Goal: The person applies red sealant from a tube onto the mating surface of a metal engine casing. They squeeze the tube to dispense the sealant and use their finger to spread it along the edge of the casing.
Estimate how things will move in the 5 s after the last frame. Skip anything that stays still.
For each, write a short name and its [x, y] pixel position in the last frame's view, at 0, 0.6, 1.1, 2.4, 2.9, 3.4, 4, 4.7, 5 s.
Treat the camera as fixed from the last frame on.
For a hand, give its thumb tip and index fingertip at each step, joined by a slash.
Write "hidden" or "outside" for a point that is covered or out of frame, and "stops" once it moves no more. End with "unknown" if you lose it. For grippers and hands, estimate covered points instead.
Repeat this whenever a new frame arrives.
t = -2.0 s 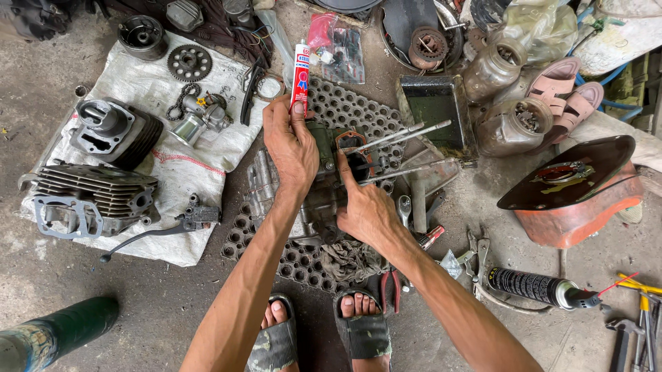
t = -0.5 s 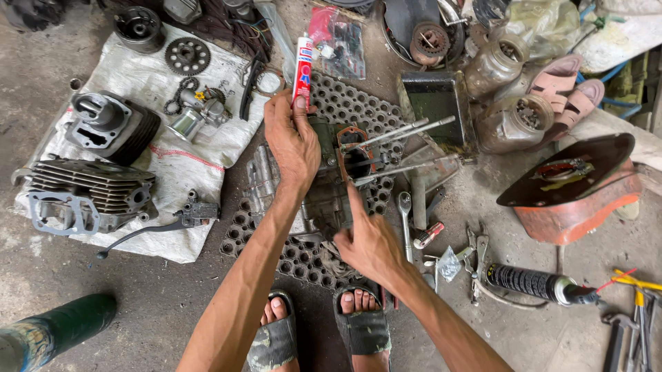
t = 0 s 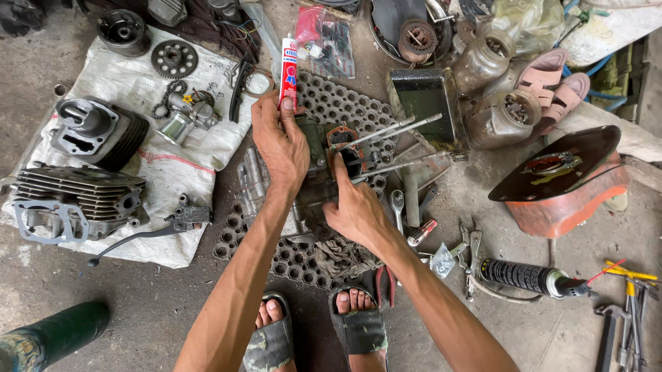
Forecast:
red and white sealant tube: [290, 74] [291, 75] [295, 75] [324, 84] stops
left hand: [287, 98]/[293, 105] [284, 98]/[290, 105] [285, 97]/[293, 106] [308, 109]/[312, 122] stops
right hand: [334, 206]/[340, 159] [330, 203]/[334, 152] [348, 232]/[342, 193] [414, 222]/[412, 204] [370, 219]/[366, 178] [386, 223]/[373, 186] [357, 228]/[353, 182] [349, 228]/[361, 181] [346, 223]/[358, 177]

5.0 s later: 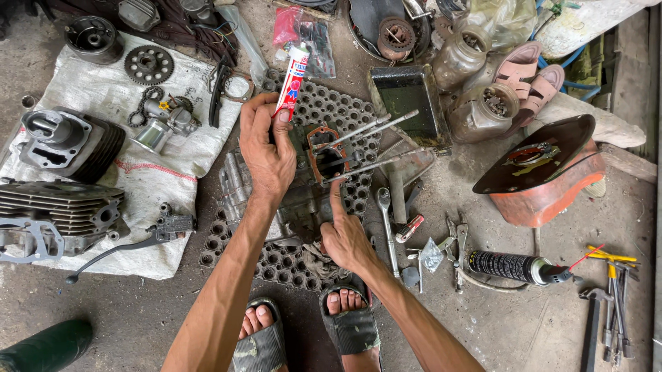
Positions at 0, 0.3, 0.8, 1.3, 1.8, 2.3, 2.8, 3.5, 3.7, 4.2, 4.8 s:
right hand: [330, 225]/[341, 177] [332, 233]/[336, 181] [331, 225]/[327, 184] [339, 226]/[329, 192] [363, 212]/[353, 177] [358, 215]/[358, 174] [348, 212]/[350, 176] [358, 213]/[356, 180] [362, 216]/[357, 182] [349, 214]/[346, 179] [340, 207]/[348, 174]

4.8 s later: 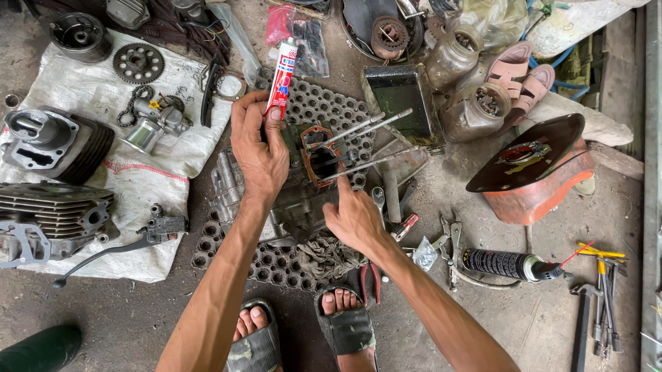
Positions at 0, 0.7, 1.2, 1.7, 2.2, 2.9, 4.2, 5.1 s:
right hand: [334, 206]/[342, 173] [330, 224]/[342, 184] [354, 202]/[334, 173] [373, 170]/[323, 176] [370, 188]/[329, 180] [344, 206]/[325, 179] [351, 212]/[351, 175] [344, 217]/[343, 181]

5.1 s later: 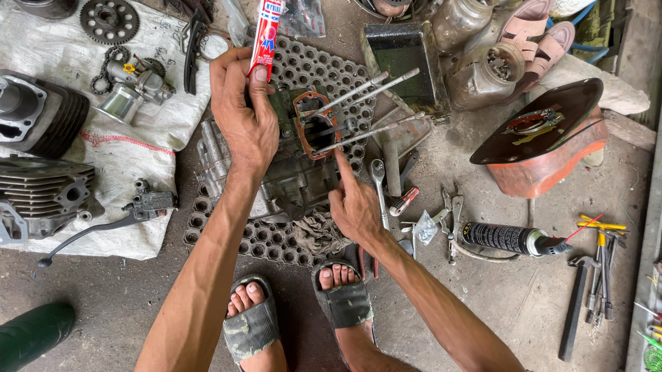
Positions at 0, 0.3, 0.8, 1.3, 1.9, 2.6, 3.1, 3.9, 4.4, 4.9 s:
red and white sealant tube: [266, 39] [267, 36] [270, 34] [297, 58] [288, 65] [253, 41] [258, 43] stops
left hand: [255, 68]/[268, 73] [255, 68]/[268, 82] [256, 68]/[266, 74] [282, 79]/[286, 92] [286, 84]/[285, 96] [250, 70]/[262, 83] [262, 72]/[269, 84] [256, 71]/[261, 82] stops
right hand: [340, 191]/[339, 153] [339, 187]/[330, 156] [333, 194]/[330, 162] [292, 67]/outside [290, 69]/[302, 20] [425, 70]/[401, 42] [368, 166]/[365, 149] [361, 164]/[350, 134] [367, 175]/[345, 143] [344, 196]/[352, 151]

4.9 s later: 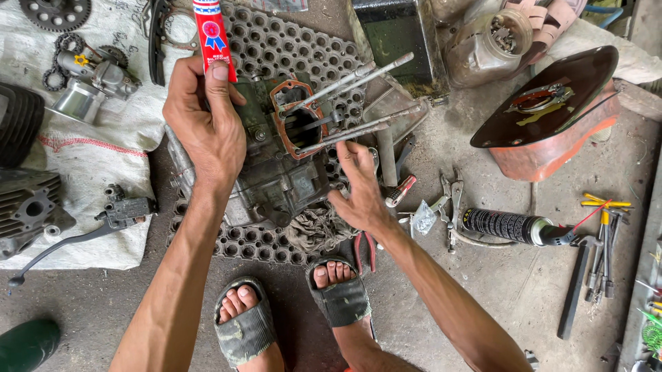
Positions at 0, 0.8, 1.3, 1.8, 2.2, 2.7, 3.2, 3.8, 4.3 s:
right hand: [335, 191]/[341, 143] [349, 179]/[337, 145] [337, 182]/[320, 147] [324, 190]/[314, 149] [317, 189]/[310, 149] [330, 186]/[328, 149] [312, 200]/[300, 163] [308, 184]/[294, 129] [298, 184]/[281, 122]

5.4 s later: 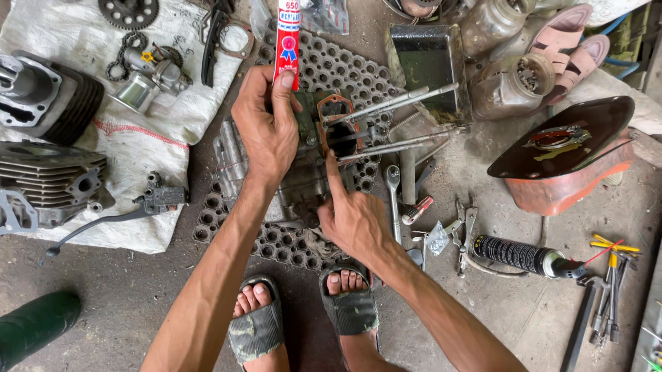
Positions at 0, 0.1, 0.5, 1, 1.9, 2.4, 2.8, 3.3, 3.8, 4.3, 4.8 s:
red and white sealant tube: [289, 43] [288, 41] [286, 42] [284, 42] [307, 50] [314, 63] [291, 44] stops
left hand: [287, 73]/[295, 88] [285, 69]/[293, 84] [282, 71]/[291, 86] [278, 73]/[289, 84] [293, 74]/[298, 92] [300, 81]/[303, 97] [284, 75]/[291, 92] unknown
right hand: [332, 203]/[335, 155] [335, 212]/[336, 168] [328, 206]/[335, 161] [327, 201]/[328, 152] [347, 161]/[347, 108] [328, 72]/[349, 16] [345, 173]/[347, 127] [337, 176]/[325, 127] [343, 183]/[330, 144] [343, 178]/[332, 136] [334, 182]/[330, 138]

